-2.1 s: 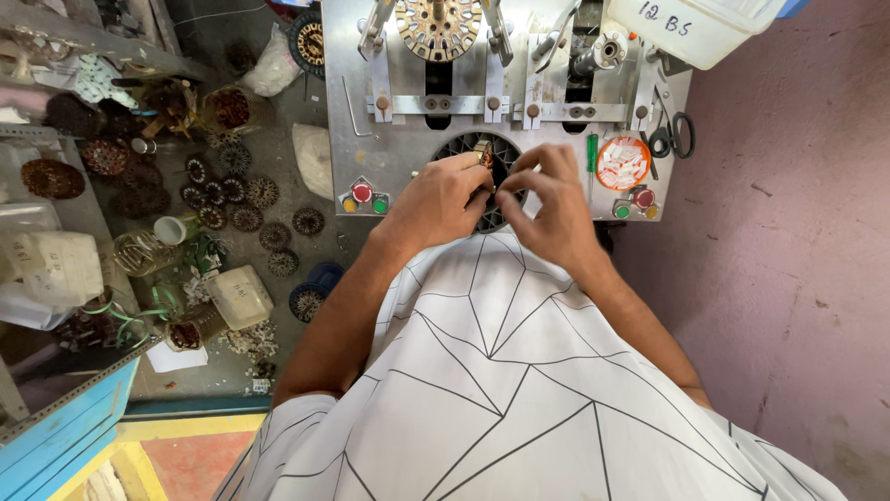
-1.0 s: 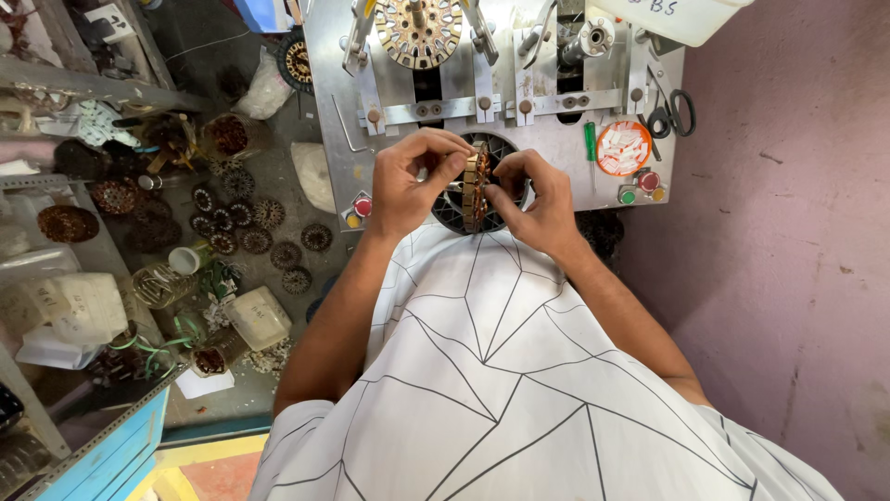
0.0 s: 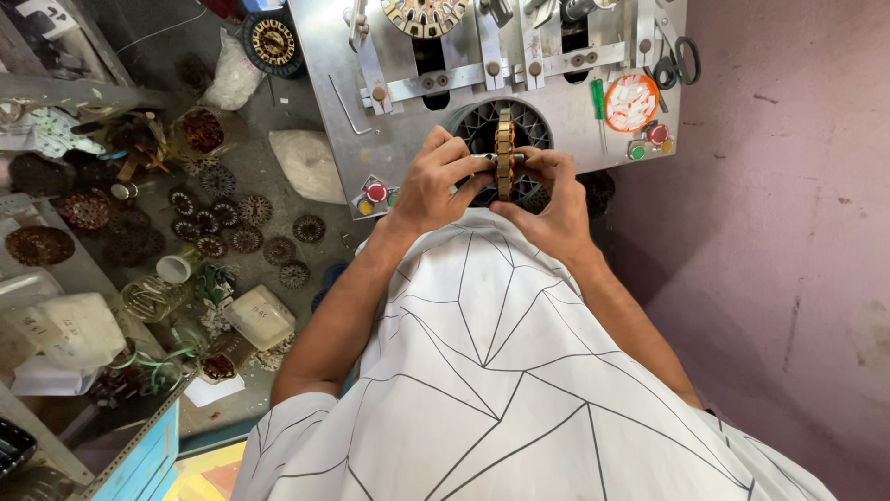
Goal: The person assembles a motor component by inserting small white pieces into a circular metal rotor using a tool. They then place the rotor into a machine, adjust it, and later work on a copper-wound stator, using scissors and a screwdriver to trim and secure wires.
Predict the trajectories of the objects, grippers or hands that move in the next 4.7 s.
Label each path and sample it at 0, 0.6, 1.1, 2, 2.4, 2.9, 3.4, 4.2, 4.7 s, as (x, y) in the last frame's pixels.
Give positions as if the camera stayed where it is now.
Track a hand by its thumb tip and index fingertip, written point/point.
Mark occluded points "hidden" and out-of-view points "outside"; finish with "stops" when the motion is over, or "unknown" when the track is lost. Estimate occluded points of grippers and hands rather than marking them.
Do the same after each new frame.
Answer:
copper-wound stator with metal shaft: (505, 159) (534, 153) (531, 151) (530, 162) (537, 136) (540, 145) (543, 137) (537, 143) (540, 152)
left hand: (486, 181)/(488, 164) (377, 259)/(377, 256) (511, 158)/(510, 155) (515, 146)/(516, 143) (545, 166)/(540, 168) (545, 171)/(538, 160) (543, 160)/(537, 153) (541, 164)/(535, 158) (544, 167)/(540, 156)
right hand: (493, 206)/(533, 158) (511, 192)/(503, 173) (503, 203)/(502, 196) (581, 156)/(612, 149) (607, 147)/(608, 137) (608, 136)/(621, 127) (604, 141)/(620, 134) (560, 160)/(563, 152) (558, 164)/(559, 159)

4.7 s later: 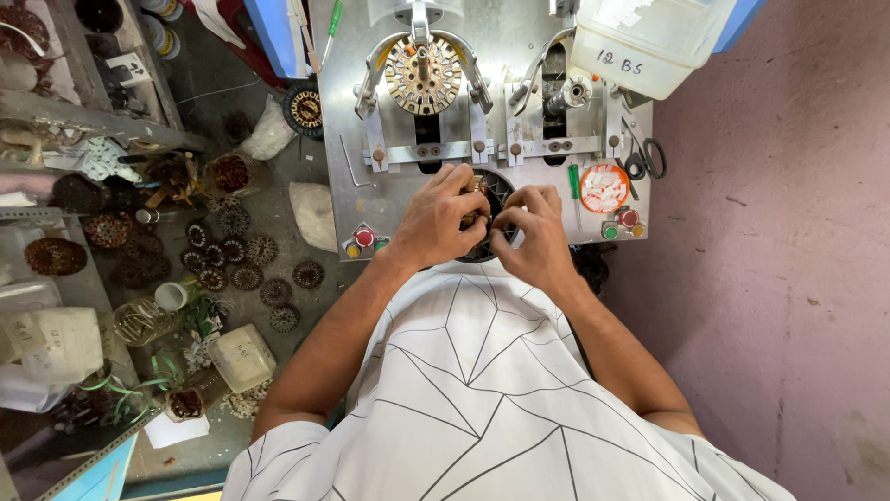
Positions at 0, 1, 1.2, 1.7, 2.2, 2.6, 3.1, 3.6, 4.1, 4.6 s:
copper-wound stator with metal shaft: (480, 206) (478, 198) (477, 200) (476, 196) (475, 233) (478, 230) (483, 215) (497, 224) (507, 227) (500, 232)
left hand: (481, 219)/(479, 209) (481, 217)/(479, 210) (480, 216)/(478, 208) (479, 219)/(479, 210) (480, 212)/(485, 204) (498, 194)/(508, 186) (455, 189)/(454, 189) (464, 215)/(474, 200) (468, 223)/(468, 215) (416, 165)/(413, 147)
right hand: (498, 219)/(499, 215) (497, 221)/(499, 213) (498, 217)/(501, 212) (503, 214)/(506, 210) (517, 218)/(521, 209) (506, 210)/(509, 202) (497, 215)/(503, 214) (549, 224)/(556, 221) (555, 227)/(561, 226) (546, 222)/(555, 222)

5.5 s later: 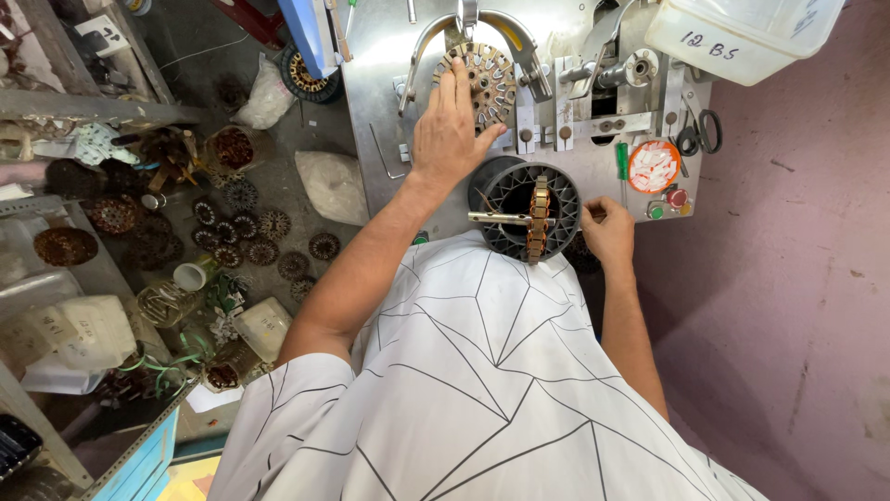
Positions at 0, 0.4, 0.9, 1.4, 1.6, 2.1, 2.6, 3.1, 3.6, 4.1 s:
copper-wound stator with metal shaft: (538, 218) (538, 218) (538, 218) (538, 218) (538, 218) (542, 223) (533, 210) (529, 232) (517, 224) (517, 224)
black-handled scissors: (697, 128) (697, 128) (697, 128) (697, 128) (697, 128) (697, 128) (697, 128) (701, 133) (726, 145) (701, 310)
left hand: (509, 130)/(453, 58) (506, 120)/(452, 52) (508, 114)/(456, 44) (510, 106)/(462, 33) (503, 120)/(483, 71) (533, 227)/(535, 205) (450, 191)/(452, 187) (552, 217)/(544, 201) (528, 209)/(530, 198) (545, 216)/(544, 207)
right hand: (580, 208)/(586, 208) (580, 211)/(585, 210) (570, 217)/(577, 215) (570, 217)/(576, 216) (567, 213)/(574, 208) (573, 197)/(579, 192) (687, 187)/(696, 181) (683, 151)/(695, 131) (703, 166)/(723, 148) (647, 355)/(624, 319)

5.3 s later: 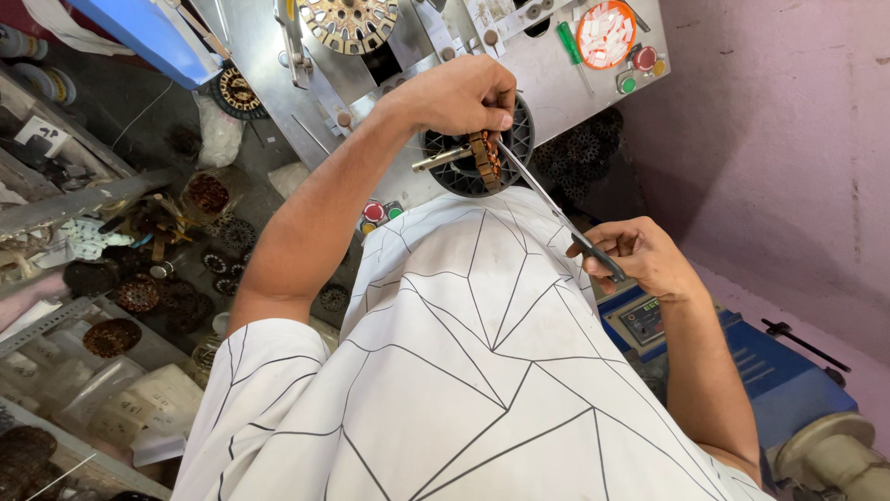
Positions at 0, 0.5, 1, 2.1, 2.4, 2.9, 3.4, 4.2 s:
copper-wound stator with metal shaft: (485, 153) (487, 155) (485, 157) (482, 159) (489, 150) (502, 149) (495, 142) (495, 131)
black-handled scissors: (567, 223) (582, 214) (568, 219) (581, 147) (553, 96) (543, 226) stops
left hand: (507, 123)/(499, 120) (510, 112)/(503, 115) (511, 113)/(504, 110) (510, 79)/(508, 77) (499, 83)/(494, 85) (487, 106)/(478, 107) (480, 173)/(469, 163) (492, 172)/(487, 159)
right hand: (583, 267)/(574, 254) (597, 256)/(581, 248) (584, 255)/(573, 247) (575, 179)/(595, 174) (564, 127)/(568, 111) (529, 121)/(494, 116) (497, 158)/(486, 150) (519, 178)/(487, 176)

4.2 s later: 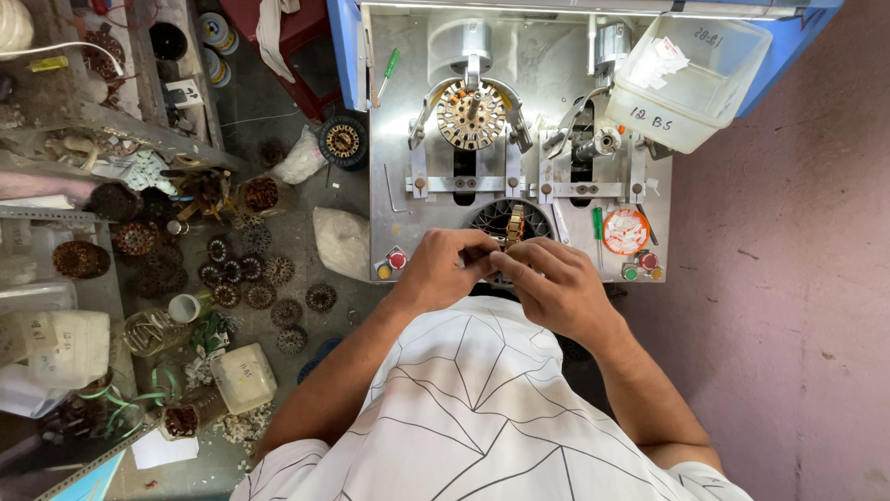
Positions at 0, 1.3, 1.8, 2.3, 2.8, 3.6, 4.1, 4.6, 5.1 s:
left hand: (497, 262)/(497, 252) (493, 267)/(497, 256) (491, 263)/(497, 254) (492, 263)/(501, 256) (492, 261)/(499, 254) (463, 215)/(461, 214) (450, 224)/(445, 218) (494, 228)/(510, 187) (497, 245)/(501, 236)
right hand: (515, 273)/(497, 255) (512, 262)/(514, 254) (508, 271)/(508, 261) (513, 265)/(515, 253) (508, 264)/(513, 252) (653, 122)/(656, 128) unknown

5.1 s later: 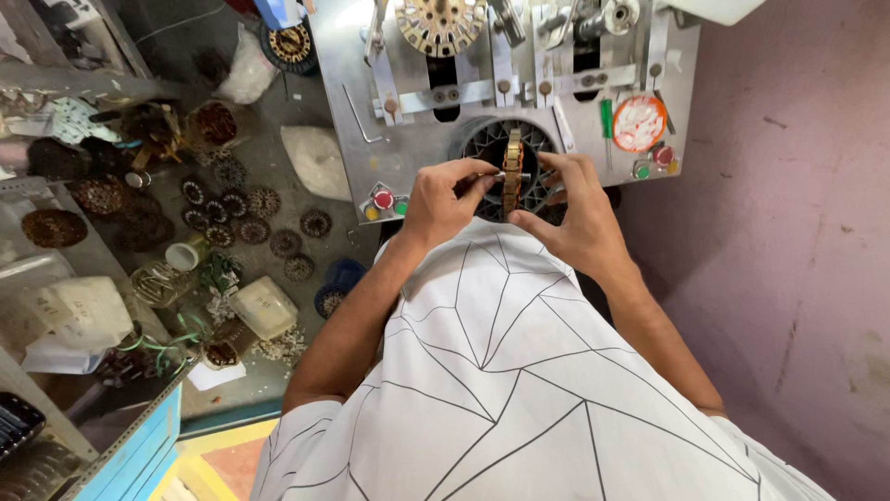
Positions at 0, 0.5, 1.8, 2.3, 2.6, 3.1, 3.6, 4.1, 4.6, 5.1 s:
copper-wound stator with metal shaft: (513, 173) (517, 168) (502, 186) (506, 170) (524, 164) (522, 170) (519, 170) (519, 175) (517, 176) (507, 179)
green-handled screwdriver: (606, 127) (606, 127) (587, 119) (625, 127) (643, 161) (589, 210) (592, 193) (593, 169) (581, 158) (550, 194)
left hand: (487, 181)/(490, 168) (485, 196)/(486, 184) (524, 221)/(501, 133) (520, 220)/(515, 126) (498, 184)/(526, 133) (516, 178)/(528, 150) (514, 174)/(527, 152) (510, 184)/(528, 160) (509, 186)/(526, 162) (501, 187)/(517, 162)
right hand: (512, 215)/(540, 155) (509, 216)/(522, 166) (582, 125)/(596, 117) (611, 122)/(627, 118) (613, 161)/(677, 135) (556, 194)/(604, 207) (558, 176)/(608, 182) (559, 166)/(614, 160) (552, 172)/(593, 150) (531, 192)/(562, 182)

